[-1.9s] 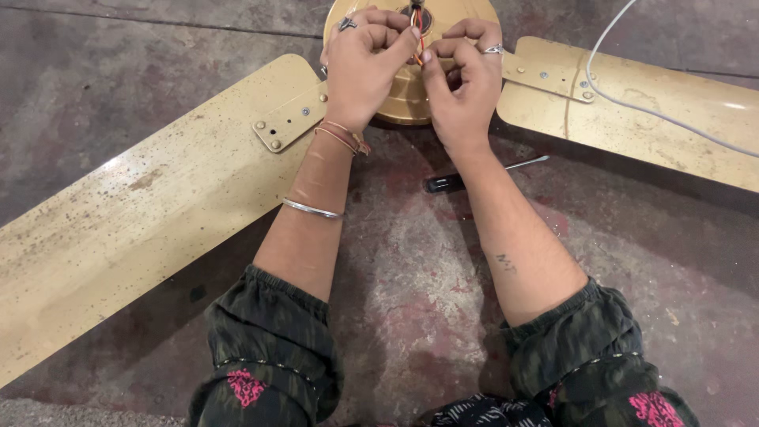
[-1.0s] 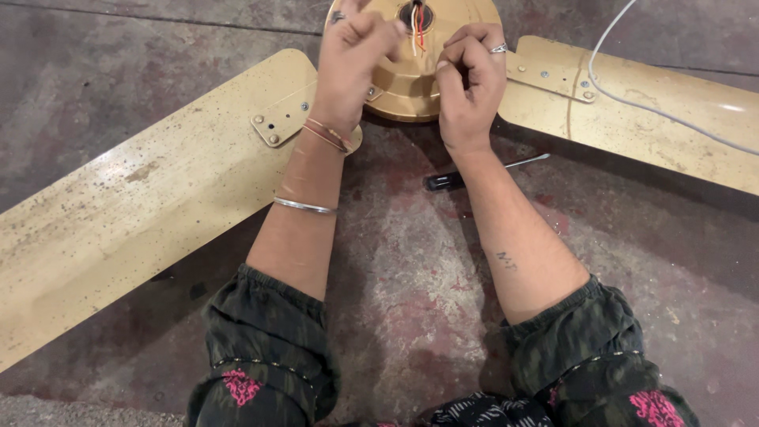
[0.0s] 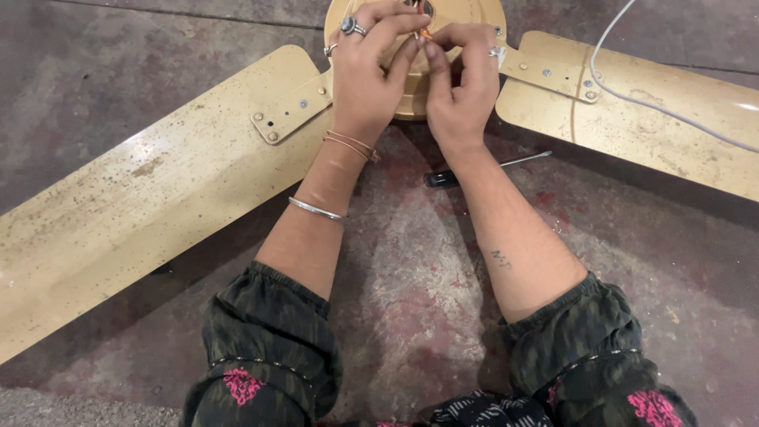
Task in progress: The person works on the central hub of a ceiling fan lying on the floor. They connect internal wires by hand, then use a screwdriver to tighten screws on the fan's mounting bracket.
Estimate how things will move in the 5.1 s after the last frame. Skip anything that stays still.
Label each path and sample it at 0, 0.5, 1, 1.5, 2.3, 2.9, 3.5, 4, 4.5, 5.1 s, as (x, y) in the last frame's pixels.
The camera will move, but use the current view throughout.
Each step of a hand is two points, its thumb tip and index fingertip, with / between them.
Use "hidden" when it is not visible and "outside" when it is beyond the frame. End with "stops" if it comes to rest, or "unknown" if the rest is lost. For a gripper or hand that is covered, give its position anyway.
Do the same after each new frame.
bundle of red, orange and white wires: (422, 31) (437, 36) (442, 46) (430, 37) (436, 45) (432, 47) (420, 20) (425, 25) (422, 28) (419, 22)
left hand: (418, 38)/(422, 19) (422, 40)/(430, 22) (433, 50)/(441, 35) (428, 41)/(434, 29) (430, 51)/(438, 36) (430, 54)/(436, 35) (408, 29)/(407, 20) (417, 53)/(414, 15) (418, 68)/(423, 37) (423, 53)/(423, 31)
right hand: (432, 45)/(441, 41) (444, 43)/(448, 34) (455, 48)/(476, 34) (451, 60)/(474, 46) (453, 49)/(462, 52) (448, 55)/(461, 53) (426, 58)/(434, 40) (432, 56)/(438, 42) (432, 59)/(442, 40) (424, 67)/(425, 42)

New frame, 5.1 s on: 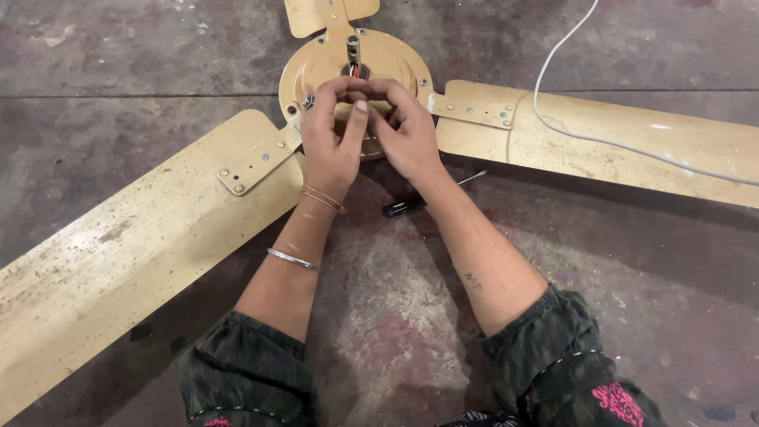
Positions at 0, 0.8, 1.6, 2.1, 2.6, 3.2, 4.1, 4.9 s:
bundle of red, orange and white wires: (356, 75) (357, 84) (352, 98) (357, 96) (358, 98) (356, 92) (353, 88) (355, 85)
left hand: (361, 101)/(359, 83) (367, 103)/(356, 80) (355, 115)/(339, 94) (356, 124)/(343, 108) (365, 124)/(357, 101) (363, 105)/(338, 80) (357, 118)/(329, 91) (352, 110)/(332, 100)
right hand: (367, 111)/(364, 90) (363, 110)/(370, 91) (369, 117)/(369, 89) (372, 103)/(371, 113) (369, 106)/(374, 115) (369, 109)/(376, 116) (373, 85)/(368, 116) (366, 95)/(367, 106)

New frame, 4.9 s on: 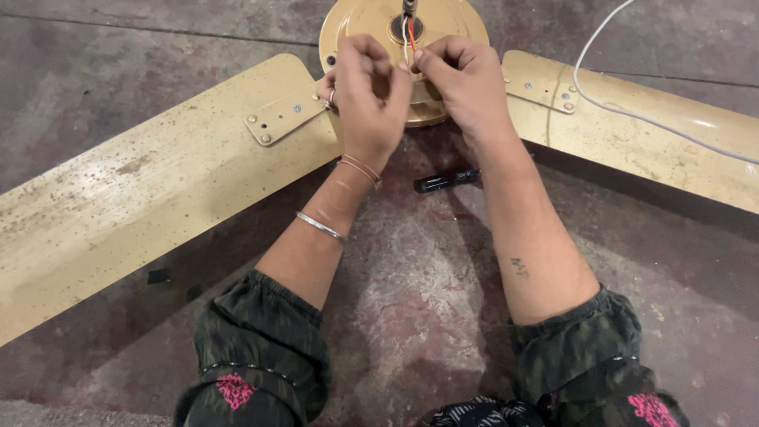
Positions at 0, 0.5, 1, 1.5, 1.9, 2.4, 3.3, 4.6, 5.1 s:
left hand: (402, 68)/(382, 56) (411, 50)/(398, 52) (402, 52)/(399, 64) (400, 54)/(404, 70) (393, 50)/(391, 66) (390, 43)/(388, 48) (389, 45)/(386, 45) (408, 53)/(399, 62) (420, 69)/(409, 67)
right hand: (419, 52)/(418, 66) (414, 76)/(420, 80) (413, 67)/(415, 74) (417, 63)/(421, 40) (417, 63)/(406, 37) (418, 52)/(420, 36) (413, 53)/(415, 44) (433, 57)/(440, 43) (435, 41)/(433, 42)

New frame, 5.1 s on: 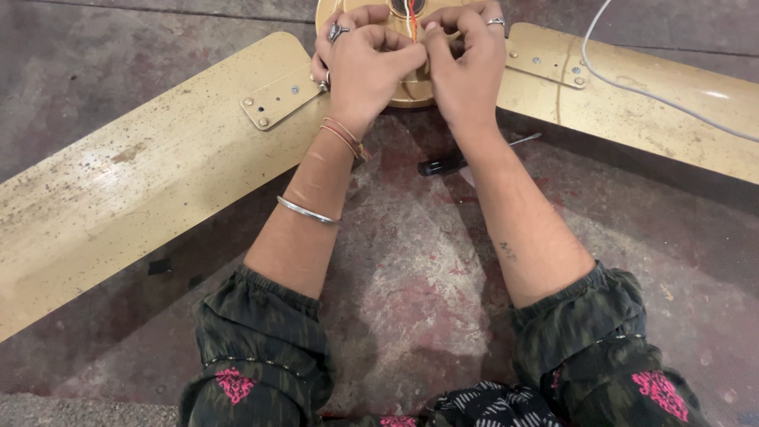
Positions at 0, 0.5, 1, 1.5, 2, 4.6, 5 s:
bundle of red, orange and white wires: (413, 25) (412, 24) (410, 26) (404, 16) (390, 14) hidden (374, 40)
left hand: (420, 55)/(408, 53) (419, 65)/(408, 61) (400, 12)/(401, 33) (405, 25)/(412, 48) (381, 29)/(384, 64) unknown
right hand: (435, 24)/(433, 26) (419, 25)/(424, 41) (415, 31)/(413, 49) (407, 78)/(414, 79) (411, 112)/(416, 97) (410, 124)/(420, 107) (409, 115)/(421, 103)

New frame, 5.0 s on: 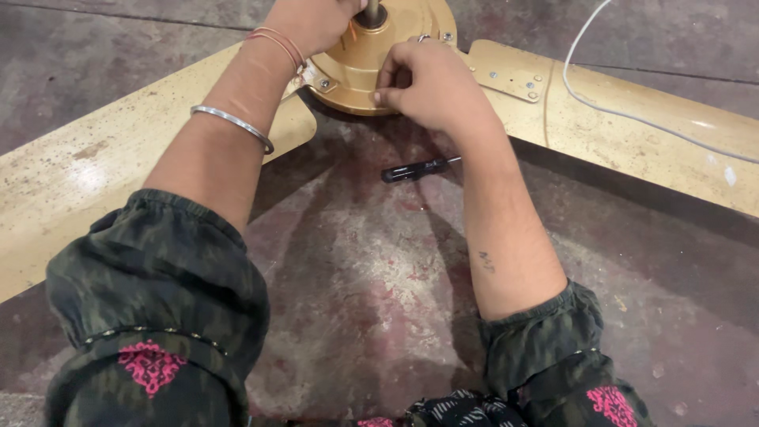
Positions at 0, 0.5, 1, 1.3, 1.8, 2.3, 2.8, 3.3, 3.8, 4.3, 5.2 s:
bundle of red, orange and white wires: (351, 31) (370, 25) (394, 17) (395, 16) (397, 14) (399, 12) (390, 16) (393, 15) (393, 23) (397, 25) (400, 19)
left hand: (363, 0)/(353, 4) (365, 14)/(354, 12) (376, 13)/(367, 34) (389, 11)/(383, 31) (380, 5)/(364, 19) (376, 7)/(365, 10) (376, 8)/(369, 9) (387, 10)/(373, 37) (402, 33)/(388, 41) (407, 48)/(395, 48) (405, 29)/(399, 43)
right hand: (380, 99)/(391, 88) (379, 97)/(394, 90) (384, 78)/(398, 76) (390, 70)/(399, 70) (383, 76)/(395, 75) (419, 34)/(437, 25) (412, 18)/(415, 17) (391, 52)/(402, 49) (408, 28)/(413, 9) (410, 23)/(404, 32) (414, 40)/(419, 50)

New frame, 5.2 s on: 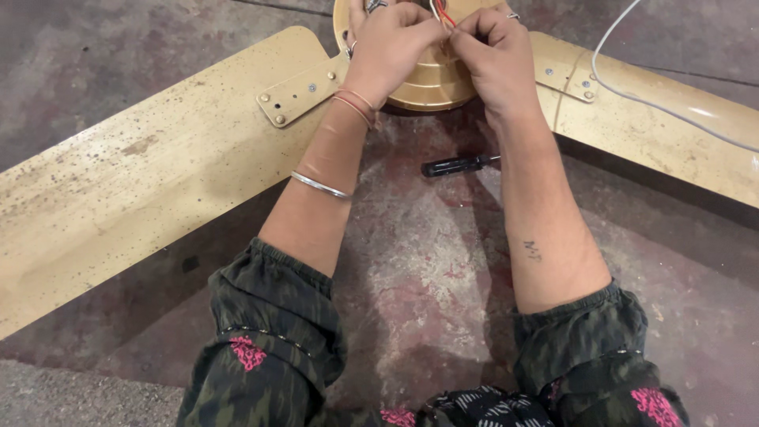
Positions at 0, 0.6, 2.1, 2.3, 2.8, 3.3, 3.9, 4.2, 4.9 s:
bundle of red, orange and white wires: (442, 17) (438, 16) (430, 27) (430, 34) (434, 31) (424, 25) stops
black-handled screwdriver: (472, 163) (472, 163) (472, 163) (472, 163) (471, 169) (471, 174) (510, 135) outside outside
left hand: (443, 25)/(435, 39) (432, 23)/(412, 43) (434, 3)/(423, 27) (435, 10)/(431, 40) (437, 29)/(432, 62) outside/(399, 31) (458, 57)/(467, 33) (479, 75)/(479, 29) (492, 93)/(482, 27)
right hand: (450, 37)/(455, 47) (436, 46)/(445, 52) (438, 22)/(439, 48) (444, 28)/(443, 51) (455, 24)/(443, 47) (449, 166)/(447, 160) (492, 125)/(471, 96) outside outside

